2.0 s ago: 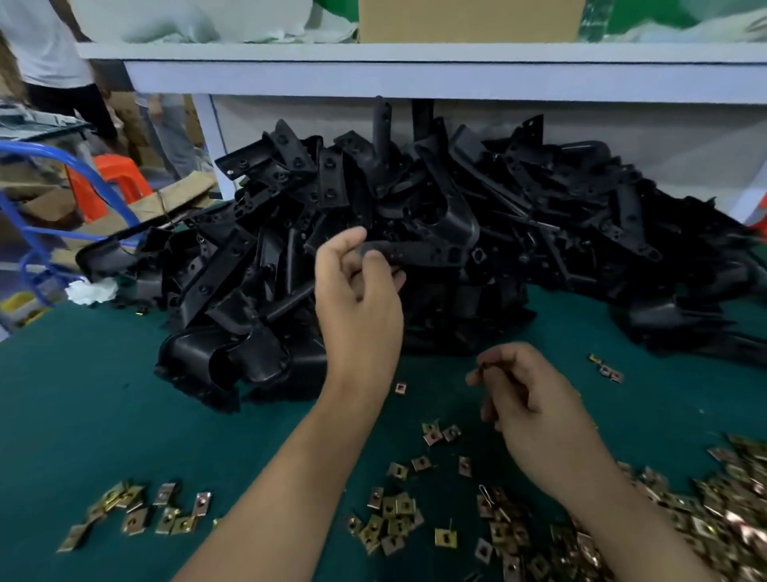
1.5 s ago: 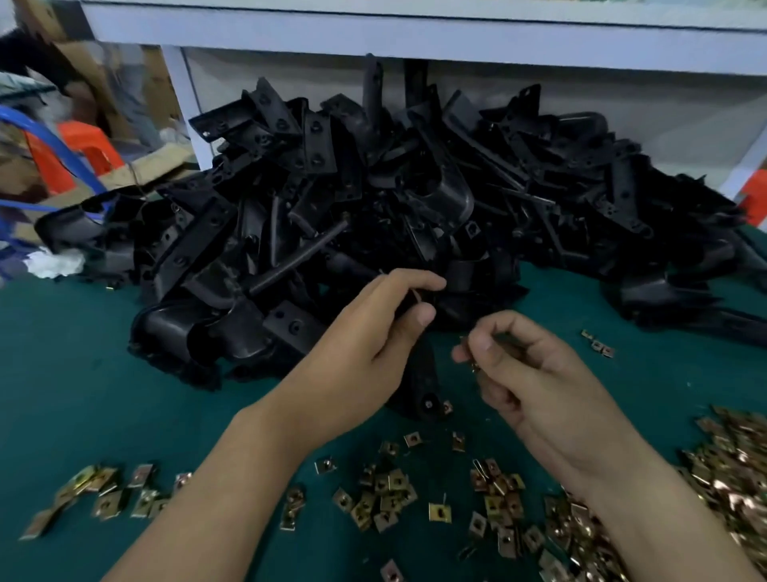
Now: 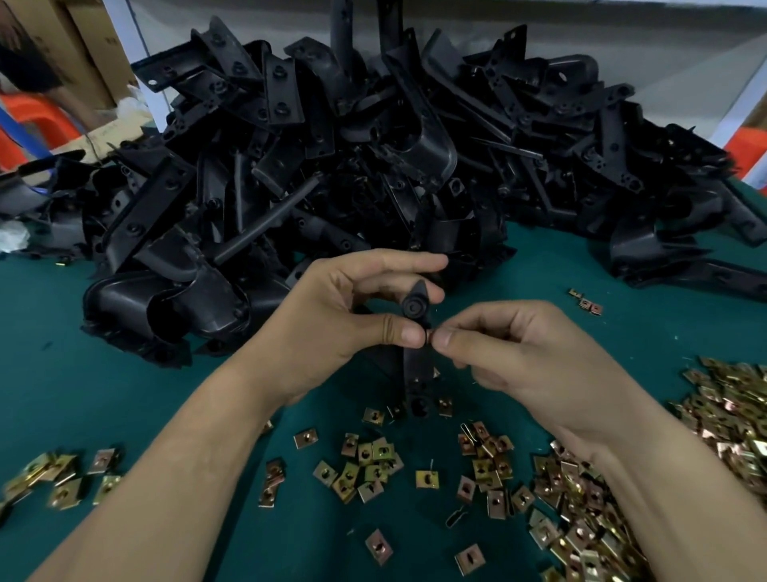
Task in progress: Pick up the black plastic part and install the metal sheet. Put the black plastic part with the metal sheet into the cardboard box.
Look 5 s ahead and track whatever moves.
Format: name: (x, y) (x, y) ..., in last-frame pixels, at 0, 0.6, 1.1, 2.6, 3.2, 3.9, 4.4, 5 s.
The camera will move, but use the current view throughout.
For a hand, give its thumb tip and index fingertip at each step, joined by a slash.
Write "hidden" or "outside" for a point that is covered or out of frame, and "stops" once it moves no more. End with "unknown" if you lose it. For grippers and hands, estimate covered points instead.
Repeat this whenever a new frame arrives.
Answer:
black plastic bracket: (415, 342) (448, 305) (354, 254) (362, 268) (369, 274) (383, 280) (631, 304) hidden
copper-colored metal clip: (431, 335) (449, 299) (423, 230) (431, 240) (441, 254) (457, 264) outside hidden
brass metal clip: hidden hidden (462, 299) (449, 294) (450, 309) (450, 314) outside hidden
left hand: (425, 330)/(442, 259) (452, 316)/(444, 231) (418, 256)/(416, 251) (416, 274)/(431, 259) (432, 299)/(424, 259) (429, 292)/(439, 276) (621, 274)/(555, 151) unknown
right hand: (433, 338)/(425, 347) (462, 307)/(443, 306) (475, 303)/(447, 267) (458, 307)/(431, 295) (450, 314)/(444, 325) (447, 300)/(439, 289) (754, 329)/(766, 294) unknown

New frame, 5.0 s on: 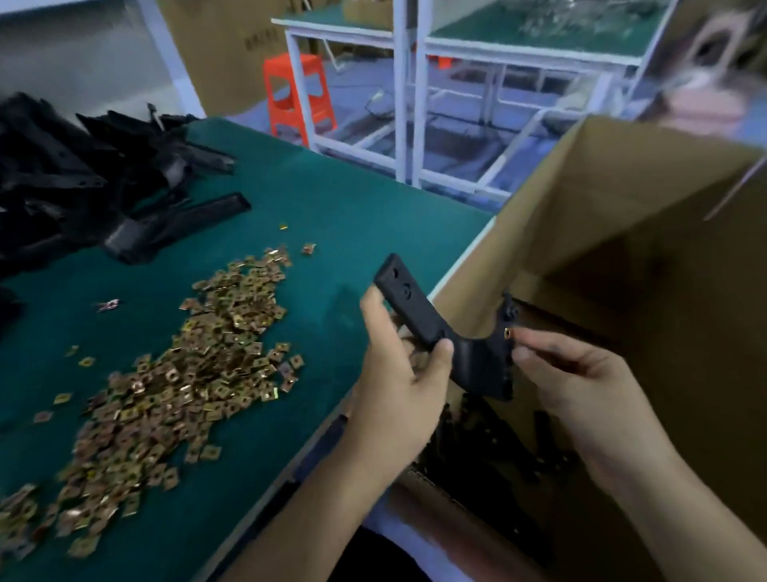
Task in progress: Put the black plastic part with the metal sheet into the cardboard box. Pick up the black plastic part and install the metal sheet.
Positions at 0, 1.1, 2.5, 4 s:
left hand: (447, 341)/(407, 278) outside outside outside
right hand: (514, 349)/(503, 328) outside outside outside

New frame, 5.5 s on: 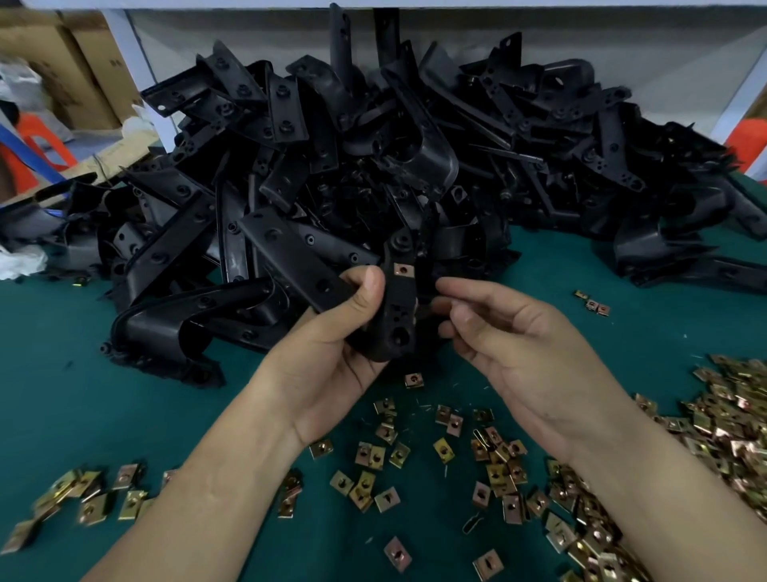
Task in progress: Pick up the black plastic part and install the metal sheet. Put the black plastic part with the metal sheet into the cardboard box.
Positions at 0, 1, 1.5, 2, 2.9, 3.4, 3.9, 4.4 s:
black plastic bracket: (338, 300) (350, 304) (359, 307) (363, 297) outside hidden hidden hidden
copper-colored metal clip: (404, 271) (421, 281) (430, 283) (439, 260) hidden hidden hidden hidden
copper-colored metal clip: hidden (428, 332) (422, 336) (453, 311) hidden hidden hidden hidden
left hand: (379, 274)/(400, 277) (411, 307)/(381, 301) (412, 310)/(389, 312) (419, 298)/(415, 281) outside unknown
right hand: (450, 313)/(434, 287) (428, 347)/(420, 308) (421, 347)/(408, 314) (422, 322)/(437, 262) unknown

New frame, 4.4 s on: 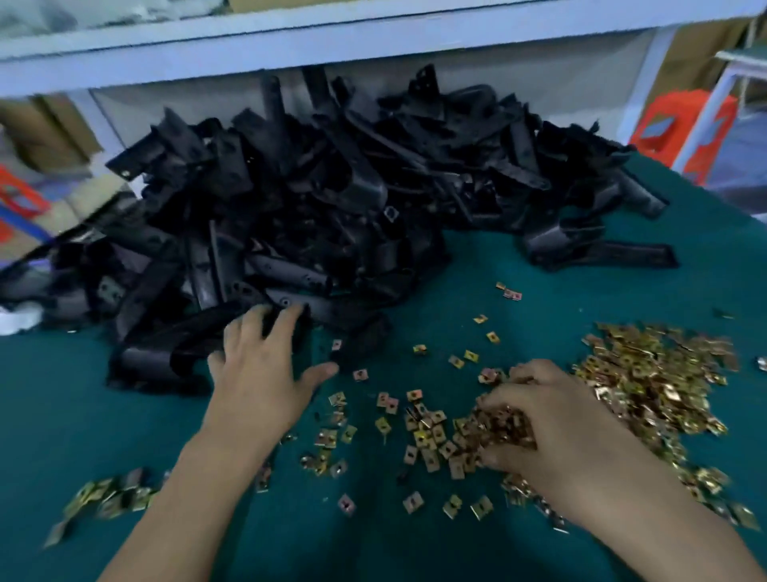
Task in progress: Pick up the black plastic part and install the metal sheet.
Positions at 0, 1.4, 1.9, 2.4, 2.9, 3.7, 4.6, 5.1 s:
black plastic bracket: hidden (250, 265) (286, 317) (298, 344) (311, 381) (315, 391) (303, 375) (304, 380)
brass metal clip: hidden hidden (386, 310) (385, 306) (372, 320) (365, 339) (340, 309) (343, 315)
left hand: (335, 363)/(296, 304) (280, 291)/(287, 270) (298, 326)/(319, 324) (312, 299)/(341, 303) (351, 332)/(365, 304) (366, 354)/(376, 328) (339, 340)/(356, 310) (348, 347)/(358, 307)
right hand: (469, 452)/(467, 397) (387, 344)/(375, 336) (397, 318)/(380, 301) (396, 302)/(383, 306) (385, 326)/(368, 316) (365, 337)/(372, 320) (387, 341)/(368, 326) (377, 342)/(365, 325)

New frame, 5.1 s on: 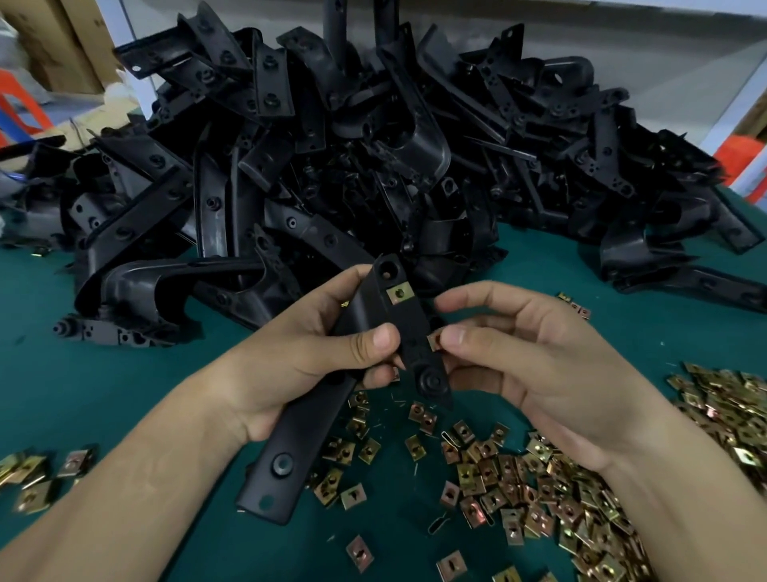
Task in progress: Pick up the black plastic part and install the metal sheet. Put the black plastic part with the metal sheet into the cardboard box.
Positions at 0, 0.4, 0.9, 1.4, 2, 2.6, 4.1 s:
black plastic bracket: (336, 372) (339, 376) (358, 363) (556, 265) hidden hidden hidden
black plastic bracket: (333, 242) (333, 242) (333, 242) (333, 242) hidden hidden (453, 210)
brass metal clip: (400, 293) (407, 305) (420, 290) (686, 183) hidden hidden hidden
copper-colored metal clip: (436, 341) (420, 360) (442, 333) outside hidden hidden hidden
left hand: (406, 338)/(411, 288) (405, 345)/(411, 301) (412, 320)/(417, 273) (513, 363)/(535, 291) outside unknown
right hand: (452, 339)/(429, 313) (434, 363)/(420, 332) (408, 342)/(417, 279) (632, 248)/(681, 181) unknown

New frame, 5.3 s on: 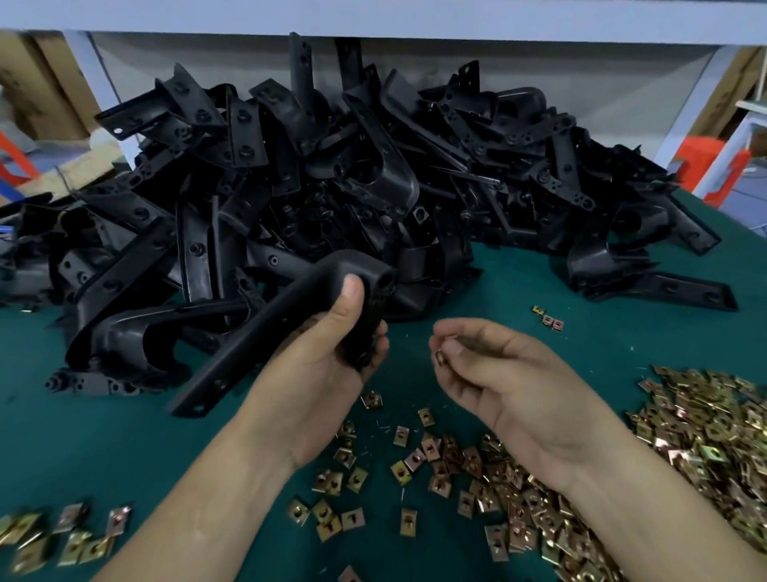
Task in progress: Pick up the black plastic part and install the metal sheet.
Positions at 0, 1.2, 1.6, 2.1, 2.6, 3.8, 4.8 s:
black plastic bracket: (300, 306) (341, 327) (348, 331) (345, 332) (346, 334) (337, 327) (320, 325)
brass metal clip: (440, 356) (440, 330) (446, 325) (442, 317) (441, 322) (411, 299) (401, 291)
left hand: (361, 282)/(378, 298) (404, 315)/(440, 323) (408, 317)/(437, 319) (403, 312)/(433, 313) (401, 316)/(434, 319) (383, 305)/(417, 306) (375, 304)/(400, 298)
right hand: (442, 357)/(430, 334) (447, 339)/(424, 329) (457, 327)/(445, 323) (454, 336)/(438, 335) (450, 330)/(437, 341) (446, 359)/(432, 318) (444, 355)/(428, 339)

